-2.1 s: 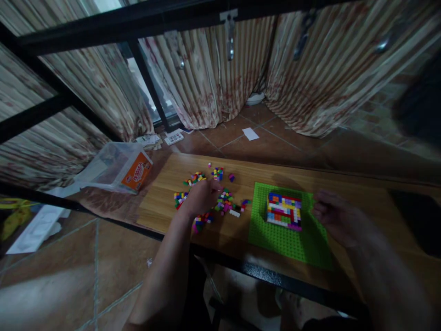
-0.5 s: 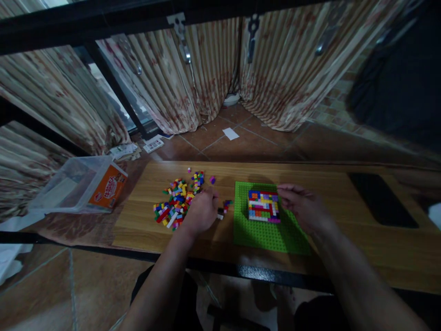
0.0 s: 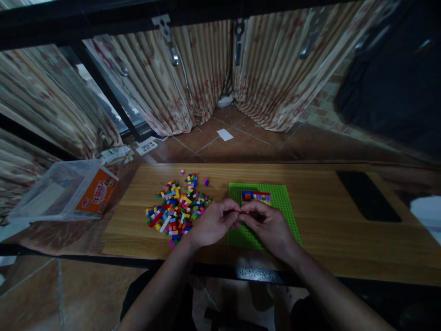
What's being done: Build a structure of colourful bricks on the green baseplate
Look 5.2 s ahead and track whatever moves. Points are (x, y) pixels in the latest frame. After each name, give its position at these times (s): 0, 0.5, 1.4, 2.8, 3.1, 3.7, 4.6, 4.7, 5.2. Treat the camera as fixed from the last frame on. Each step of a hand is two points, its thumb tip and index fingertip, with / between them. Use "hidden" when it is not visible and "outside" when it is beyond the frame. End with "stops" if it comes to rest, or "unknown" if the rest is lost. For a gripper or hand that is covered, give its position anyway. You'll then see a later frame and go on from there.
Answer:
small pinkish-red brick: (239, 213) (256, 203) (265, 199) hidden hidden hidden hidden hidden hidden
left hand: (241, 215)/(242, 218) (245, 215)/(247, 214) (238, 213)/(242, 214) (199, 204)/(208, 201) (196, 202)/(203, 200) (203, 204)/(208, 201) (217, 199)/(219, 200) (228, 204)/(229, 206) (253, 217)/(250, 225)
right hand: (240, 217)/(240, 216) (263, 207)/(254, 204) (267, 203)/(267, 200) (273, 194)/(276, 195) (272, 196)/(274, 197) (270, 196)/(273, 198) (269, 193)/(270, 195) (264, 199)/(263, 198) (254, 222)/(246, 217)

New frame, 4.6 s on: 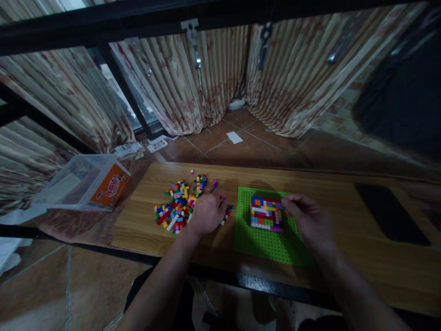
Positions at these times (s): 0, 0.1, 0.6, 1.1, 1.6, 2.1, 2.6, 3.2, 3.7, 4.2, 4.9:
small dark brick: hidden hidden (260, 223) (286, 209) (283, 209) (282, 207) (280, 210) hidden hidden hidden hidden
left hand: (226, 202)/(227, 203) (237, 208)/(238, 210) (264, 224)/(259, 232) (261, 221)/(259, 227) (259, 222)/(257, 228) (259, 221)/(258, 229) (258, 221)/(257, 228) (257, 221)/(257, 228) (257, 222)/(258, 230) (224, 205)/(229, 207) (222, 206)/(226, 207)
right hand: (281, 201)/(282, 203) (275, 207)/(274, 206) (264, 229)/(256, 223) (288, 213)/(283, 210) (286, 212)/(279, 207) (282, 213)/(282, 207) (283, 211)/(280, 211) (282, 209)/(281, 209) (280, 209)/(282, 208) (289, 205)/(290, 205) (289, 203)/(289, 203)

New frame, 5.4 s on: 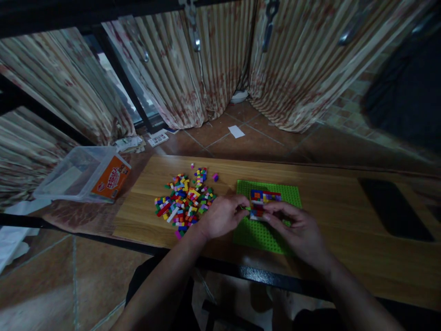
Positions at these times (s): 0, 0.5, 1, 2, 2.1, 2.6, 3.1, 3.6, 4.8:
small lime green brick: (248, 209) (257, 219) (271, 205) (266, 206) (265, 206) hidden hidden hidden hidden
small magenta brick: hidden hidden hidden hidden hidden hidden hidden (231, 201) (274, 208)
left hand: (246, 213)/(250, 213) (260, 225)/(257, 221) (248, 210)/(251, 210) (250, 214)/(253, 215) (249, 214)/(252, 214) (225, 210)/(228, 206) (229, 211)/(230, 212) (232, 205)/(234, 207) (249, 208)/(248, 203)
right hand: (265, 217)/(263, 212) (262, 223)/(257, 222) (275, 206)/(272, 206) (269, 204)/(268, 204) (268, 204)/(267, 204) (299, 191)/(302, 189) (289, 193)/(292, 192) (279, 197)/(279, 196) (278, 209)/(273, 211)

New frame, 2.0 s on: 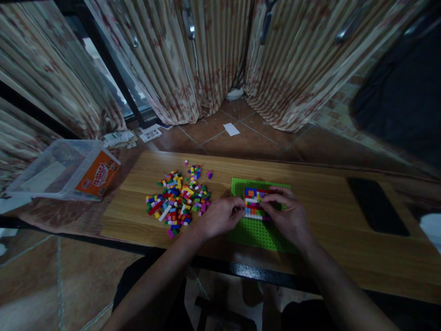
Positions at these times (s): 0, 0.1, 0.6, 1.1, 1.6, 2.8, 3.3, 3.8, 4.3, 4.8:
small magenta brick: hidden hidden hidden hidden (225, 199) (267, 206) stops
left hand: (244, 212)/(247, 212) (243, 211)/(245, 211) (219, 208)/(222, 204) (222, 209)/(223, 210) (226, 203)/(228, 205) (242, 206)/(241, 201) (244, 212)/(246, 208) (243, 210)/(246, 206) (244, 213)/(246, 209) (244, 214)/(246, 211)
right hand: (262, 202)/(261, 202) (262, 202)/(261, 202) (291, 189)/(294, 188) (282, 191)/(284, 190) (273, 195)/(272, 194) (271, 207)/(266, 209) (266, 202)/(264, 206) (272, 200)/(271, 203) (267, 200)/(270, 203) (266, 200)/(270, 202)

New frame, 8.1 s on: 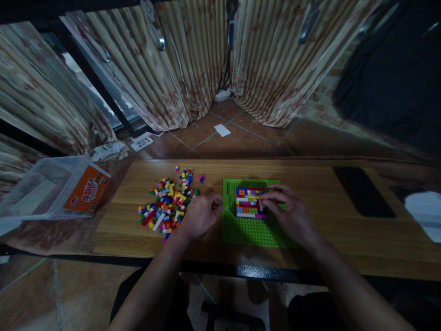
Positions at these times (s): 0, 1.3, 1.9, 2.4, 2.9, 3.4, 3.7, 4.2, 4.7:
small purple brick: hidden hidden (238, 207) (239, 210) (244, 208) (264, 200) stops
left hand: (220, 207)/(223, 206) (224, 202)/(229, 203) (241, 206)/(240, 206) (242, 210)/(240, 206) (242, 210)/(241, 209) (237, 204)/(236, 206) (238, 207)/(239, 209) stops
right hand: (264, 200)/(260, 200) (270, 190)/(270, 190) (240, 213)/(236, 208) (242, 214)/(237, 210) (249, 215)/(245, 208) (265, 202)/(263, 198) (261, 202)/(261, 199) stops

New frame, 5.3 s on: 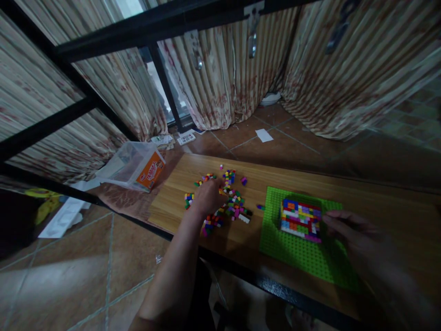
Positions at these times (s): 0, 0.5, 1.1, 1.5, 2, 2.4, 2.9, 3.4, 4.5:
orange and pink brick piece: hidden hidden (295, 215) (292, 212) (287, 214) (284, 209) (274, 197) (274, 198) (286, 213)
small dark red brick: hidden hidden hidden hidden hidden (307, 216) (327, 223) (318, 222) hidden
left hand: (224, 197)/(224, 188) (233, 193)/(233, 190) (297, 213)/(290, 212) (304, 219)/(295, 220) (295, 220)/(292, 223) (294, 216)/(289, 218) (284, 203)/(277, 207) (282, 204)/(276, 209) (294, 221)/(290, 222)
right hand: (322, 215)/(326, 216) (327, 214)/(331, 215) (294, 222)/(293, 217) (300, 217)/(294, 215) (297, 220)/(291, 222) (311, 216)/(304, 216) (329, 226)/(327, 223) (316, 222)/(320, 219) (331, 216)/(330, 217)

